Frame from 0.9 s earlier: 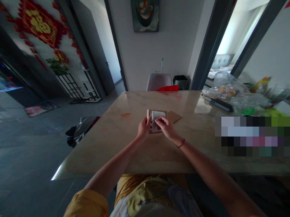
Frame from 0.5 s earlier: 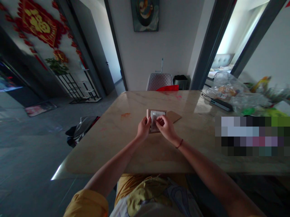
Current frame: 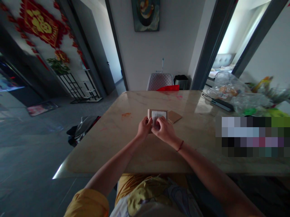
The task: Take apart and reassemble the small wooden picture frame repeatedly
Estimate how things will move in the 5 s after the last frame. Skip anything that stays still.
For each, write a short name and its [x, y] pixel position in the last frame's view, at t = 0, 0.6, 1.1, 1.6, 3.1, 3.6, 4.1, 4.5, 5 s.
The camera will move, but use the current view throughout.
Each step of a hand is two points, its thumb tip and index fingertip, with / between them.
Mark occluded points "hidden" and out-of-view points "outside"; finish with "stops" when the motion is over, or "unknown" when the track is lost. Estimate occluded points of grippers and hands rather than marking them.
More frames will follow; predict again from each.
small wooden picture frame: [157, 121] [154, 121] [154, 121] [153, 122] hidden [150, 123] [154, 122] [157, 124] [157, 127]
small square photo insert: [159, 119] [160, 118] [164, 113] [157, 118] [156, 126] [161, 124] [166, 116] stops
right hand: [153, 127]/[156, 125] [159, 124]/[158, 123] [166, 117]/[167, 119] [158, 124]/[156, 126] [156, 125]/[154, 124] [166, 121]/[165, 121] [172, 116]/[171, 114] stops

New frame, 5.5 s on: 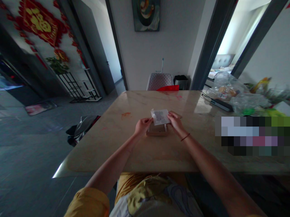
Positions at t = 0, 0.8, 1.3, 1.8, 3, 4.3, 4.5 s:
small square photo insert: [161, 117] [156, 115] [158, 120] [159, 115] [158, 123] [158, 125] [158, 125]
left hand: [152, 119]/[153, 123] [150, 116]/[149, 118] [156, 122]/[156, 123] [153, 116]/[152, 115] [150, 122]/[149, 120] [148, 125]/[150, 118] [149, 126]/[151, 120]
right hand: [167, 115]/[166, 113] [164, 114]/[166, 113] [159, 116]/[160, 124] [166, 115]/[166, 123] [163, 118]/[163, 114] [163, 121]/[161, 118] [162, 121]/[161, 119]

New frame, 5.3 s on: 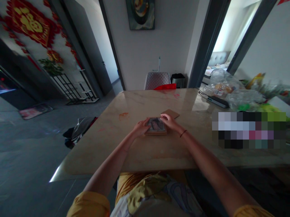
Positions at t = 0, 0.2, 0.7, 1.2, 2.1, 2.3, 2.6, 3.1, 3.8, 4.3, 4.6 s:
brown frame backing board: [170, 114] [170, 114] [170, 114] [170, 114] [170, 114] [170, 111] [165, 104] [157, 116] [156, 121] [156, 122] [157, 118]
left hand: [150, 126]/[151, 120] [149, 126]/[152, 121] [153, 126]/[152, 120] [153, 126]/[152, 121] [147, 120]/[148, 118] [146, 120]/[148, 118] [147, 118]/[146, 115] [149, 118]/[150, 116] [148, 122]/[146, 126] [148, 124]/[146, 124] [148, 121]/[147, 122]
right hand: [161, 118]/[159, 116] [164, 117]/[163, 118] [162, 124]/[163, 122] [161, 124]/[163, 121] [168, 119]/[171, 118] [172, 112]/[170, 113] [173, 106]/[171, 106] [166, 110]/[164, 113] [163, 116]/[161, 112] [163, 117]/[160, 114] [165, 113]/[165, 111]

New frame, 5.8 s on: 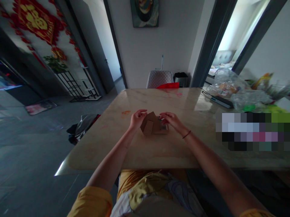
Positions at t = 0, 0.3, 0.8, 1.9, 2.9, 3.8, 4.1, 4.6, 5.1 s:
brown frame backing board: [150, 123] [153, 125] [155, 120] [157, 123] stops
left hand: [147, 113]/[147, 111] [149, 113]/[149, 112] [149, 116]/[148, 112] [150, 121]/[151, 118] [148, 121]/[151, 118] [149, 121]/[150, 117] [149, 122]/[150, 118] [152, 125]/[152, 118] [156, 126]/[153, 118]
right hand: [160, 116]/[159, 116] [156, 124]/[155, 119] [163, 121]/[162, 112] [165, 124]/[161, 117] [160, 124]/[160, 116] [166, 121]/[163, 114] [164, 123]/[162, 115] [160, 124]/[162, 114] [160, 123]/[158, 118]

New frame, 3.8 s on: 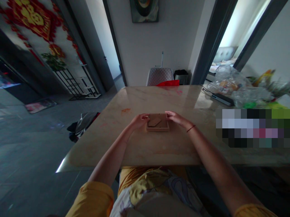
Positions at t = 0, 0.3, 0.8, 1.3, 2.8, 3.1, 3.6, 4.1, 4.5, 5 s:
small wooden picture frame: [158, 123] [158, 123] [158, 123] [158, 122] [158, 123] [159, 122] [159, 120] [159, 118] [156, 117] [156, 115]
brown frame backing board: [158, 121] [158, 121] [158, 121] [157, 121] [158, 121] [158, 121] [159, 119] [158, 118] [155, 115] [156, 114]
left hand: [148, 119]/[149, 115] [149, 120]/[150, 115] [152, 123]/[152, 116] [156, 124]/[153, 116] [159, 129]/[153, 116] [159, 131]/[152, 115] [158, 130]/[154, 115] [158, 127]/[159, 115] [151, 121]/[158, 115] [150, 121]/[159, 112]
right hand: [166, 119]/[162, 111] [164, 120]/[162, 113] [160, 121]/[162, 112] [159, 121]/[158, 116] [163, 117]/[159, 115] [166, 115]/[164, 111] [167, 112]/[166, 113] [165, 113]/[165, 113] [166, 113]/[166, 114] [165, 112]/[163, 113]

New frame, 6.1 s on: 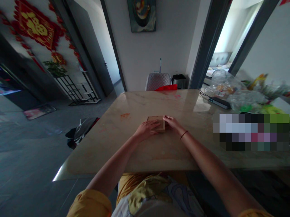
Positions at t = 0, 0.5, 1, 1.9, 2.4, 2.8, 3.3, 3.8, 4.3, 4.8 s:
small wooden picture frame: [155, 124] [154, 123] [153, 123] [154, 123] [154, 123] [153, 117] [144, 115] [149, 116] [158, 117] [160, 120]
small square photo insert: hidden hidden hidden hidden hidden hidden [146, 115] [151, 115] [159, 117] [160, 120]
brown frame backing board: [155, 122] [154, 122] [153, 122] [155, 122] [155, 121] [152, 115] hidden hidden hidden hidden
left hand: [158, 133]/[160, 124] [158, 131]/[159, 123] [144, 122]/[148, 111] [159, 132]/[155, 119] [155, 131]/[157, 118] [152, 127]/[153, 115] [146, 116]/[145, 115] [147, 116]/[150, 116] [149, 118]/[152, 119] unknown
right hand: [163, 118]/[162, 119] [161, 120]/[160, 117] [164, 123]/[157, 113] [167, 124]/[167, 115] unknown

